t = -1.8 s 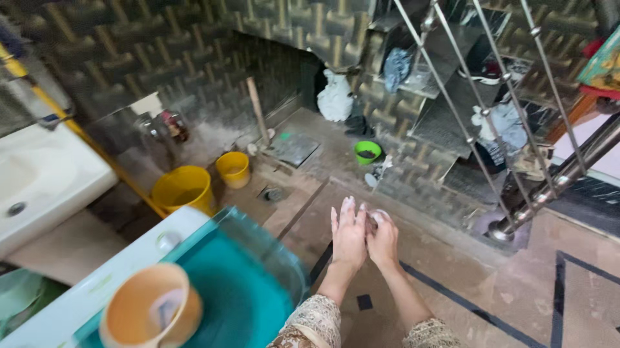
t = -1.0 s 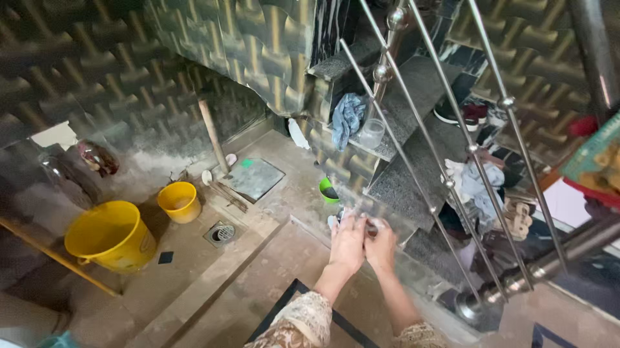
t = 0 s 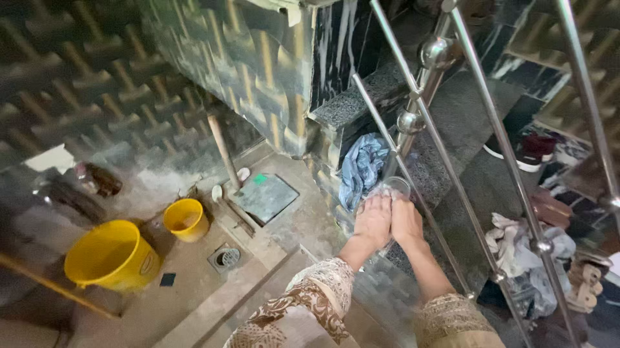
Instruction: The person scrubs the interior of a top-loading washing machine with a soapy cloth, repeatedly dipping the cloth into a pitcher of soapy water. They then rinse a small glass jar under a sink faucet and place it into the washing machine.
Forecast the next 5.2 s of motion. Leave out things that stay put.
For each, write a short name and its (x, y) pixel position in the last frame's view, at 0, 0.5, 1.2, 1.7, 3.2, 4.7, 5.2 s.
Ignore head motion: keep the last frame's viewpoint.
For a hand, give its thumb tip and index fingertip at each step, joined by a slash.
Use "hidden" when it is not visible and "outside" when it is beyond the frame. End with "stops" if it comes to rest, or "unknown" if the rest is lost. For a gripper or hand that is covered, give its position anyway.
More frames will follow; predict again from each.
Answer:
small clear glass jar: (394, 190) (360, 191) (165, 243) (17, 261) outside outside outside
left hand: (387, 225)/(385, 195) (361, 218)/(344, 179) (175, 255)/(137, 243) (27, 271)/outside outside outside outside
right hand: (392, 203)/(394, 201) (356, 201)/(358, 197) (164, 252)/(163, 248) (19, 275)/(14, 268) outside outside outside

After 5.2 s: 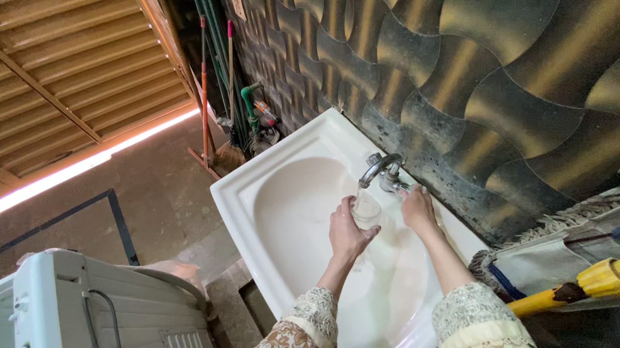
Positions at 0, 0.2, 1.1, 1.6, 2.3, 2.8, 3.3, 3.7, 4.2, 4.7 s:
small clear glass jar: (365, 213) (364, 213) (362, 215) (359, 215) (361, 215) (360, 213) (363, 208) (361, 206) (358, 219) (343, 247)
chrome faucet handle: (404, 189) (404, 188) (411, 194) (412, 191) (409, 193) (410, 196) (407, 195) (408, 194) (403, 197) (435, 188)
left hand: (379, 230)/(353, 198) (376, 231)/(353, 199) (372, 233)/(352, 201) (368, 233)/(351, 201) (370, 231)/(352, 200) (371, 229)/(353, 197) (377, 224)/(356, 191) (375, 221)/(353, 189) (374, 235)/(348, 202) (356, 273)/(328, 229)
right hand: (403, 190)/(414, 188) (402, 195)/(413, 183) (408, 202)/(419, 188) (412, 200)/(422, 184) (406, 199)/(416, 184) (422, 186)/(414, 206) (399, 196)/(415, 196) (417, 186)/(416, 199) (405, 191)/(418, 197) (343, 284)/(362, 241)

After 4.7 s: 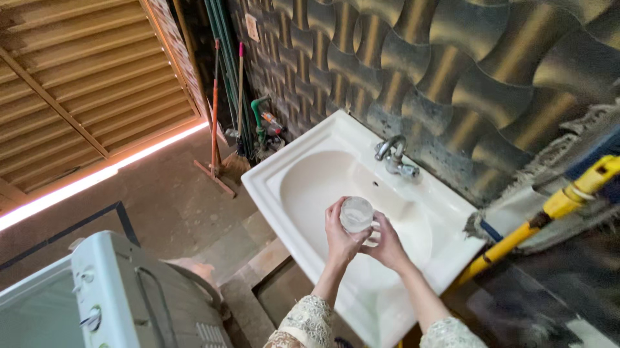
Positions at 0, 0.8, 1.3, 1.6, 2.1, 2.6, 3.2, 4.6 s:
small clear glass jar: (356, 215) outside outside outside outside hidden outside outside
left hand: (368, 228)/(345, 198) outside/(350, 332) outside outside unknown
right hand: (357, 247)/(369, 214) outside/(367, 327) outside outside outside outside outside outside

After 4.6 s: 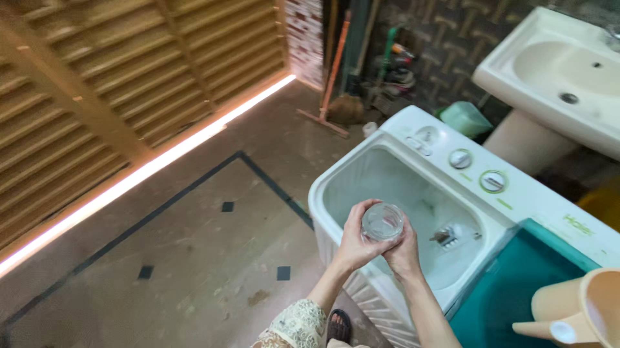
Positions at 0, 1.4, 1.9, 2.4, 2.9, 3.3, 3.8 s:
small clear glass jar: (382, 222) (451, 227) (448, 206) (436, 232) (422, 203) (430, 214) (421, 222)
left hand: (399, 240)/(377, 202) (428, 208)/(429, 203) (432, 196)/(431, 198) (415, 181)/(409, 179) (411, 175)/(408, 173) (399, 169)/(398, 168) (400, 168)/(396, 165)
right hand: (371, 238)/(384, 211) (431, 222)/(466, 229) (432, 210)/(468, 212) (421, 227)/(450, 238) (405, 204)/(435, 203) (414, 212)/(439, 224) (404, 223)/(432, 222)

